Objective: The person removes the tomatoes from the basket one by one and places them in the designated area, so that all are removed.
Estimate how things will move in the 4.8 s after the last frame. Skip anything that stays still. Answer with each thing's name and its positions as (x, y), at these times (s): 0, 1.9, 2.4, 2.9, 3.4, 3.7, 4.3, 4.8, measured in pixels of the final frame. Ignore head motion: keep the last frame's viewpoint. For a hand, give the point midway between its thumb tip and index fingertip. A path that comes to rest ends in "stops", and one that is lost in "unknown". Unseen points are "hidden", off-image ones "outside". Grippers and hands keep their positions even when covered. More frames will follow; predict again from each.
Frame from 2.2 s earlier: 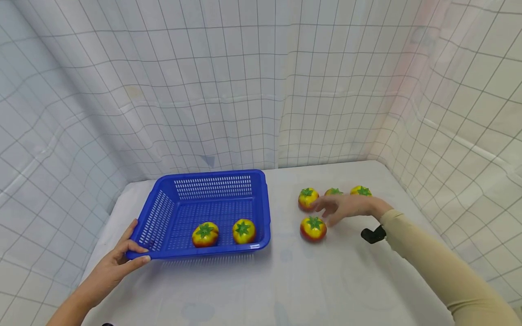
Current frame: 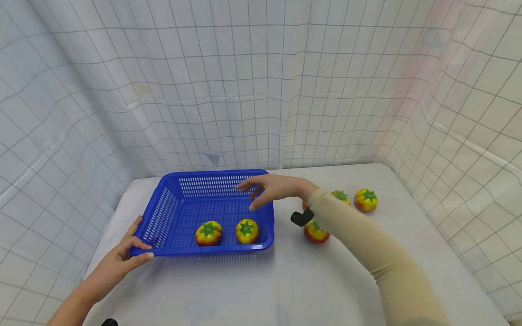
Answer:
right hand: (234, 199) (199, 225) (201, 228) (200, 231) stops

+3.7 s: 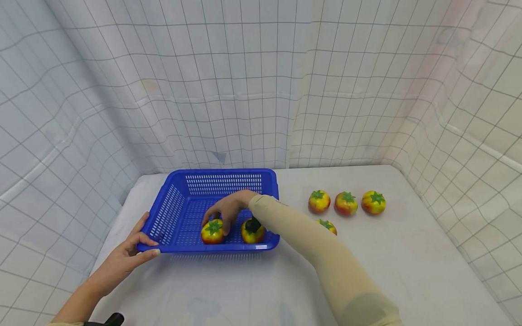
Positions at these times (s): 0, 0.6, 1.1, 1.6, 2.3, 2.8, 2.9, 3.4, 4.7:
yellow-red tomato with green stem: (214, 232) (214, 232) (213, 232) (212, 227) (214, 214) (224, 204) (227, 201) (245, 195) (310, 204)
right hand: (206, 231) (205, 232) (205, 232) (204, 225) (206, 213) (217, 201) (219, 198) (238, 192) (302, 201)

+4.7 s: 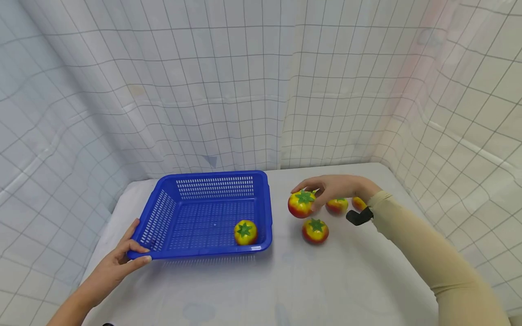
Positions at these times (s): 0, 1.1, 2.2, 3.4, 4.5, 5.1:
yellow-red tomato with green stem: (302, 204) (341, 218) (350, 228) (350, 231) stops
right hand: (294, 201) (334, 215) (342, 225) (342, 228) (348, 228) (357, 214)

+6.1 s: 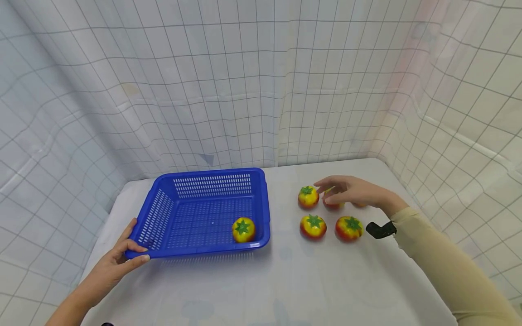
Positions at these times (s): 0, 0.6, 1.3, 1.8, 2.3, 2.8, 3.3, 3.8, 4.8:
right hand: (312, 194) (280, 196) (244, 198) (229, 207) (230, 217) (232, 224) (234, 229) (234, 231) (233, 233)

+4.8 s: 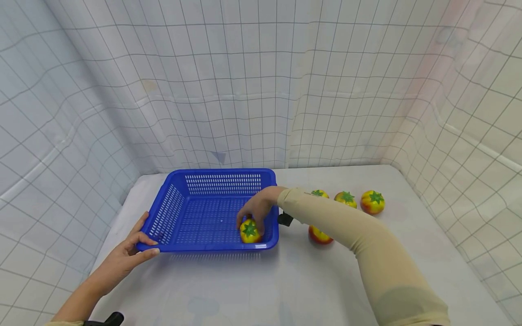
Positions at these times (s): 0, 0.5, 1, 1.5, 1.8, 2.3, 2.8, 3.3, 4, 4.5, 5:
yellow-red tomato with green stem: (251, 231) (248, 227) (247, 220) (250, 212) (255, 208) (269, 203) (280, 204) (296, 202) (320, 204) (334, 207) (350, 211)
right hand: (240, 232) (238, 226) (237, 219) (241, 209) (246, 205) (261, 201) (271, 201) (287, 199) (311, 200) (327, 203) (343, 207)

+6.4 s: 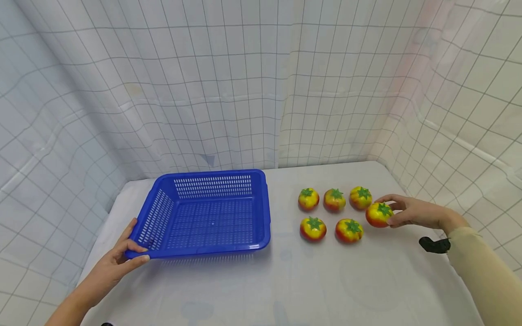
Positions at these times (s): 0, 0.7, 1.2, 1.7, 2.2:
yellow-red tomato with green stem: (379, 215) (380, 227) stops
right hand: (373, 212) (372, 224) stops

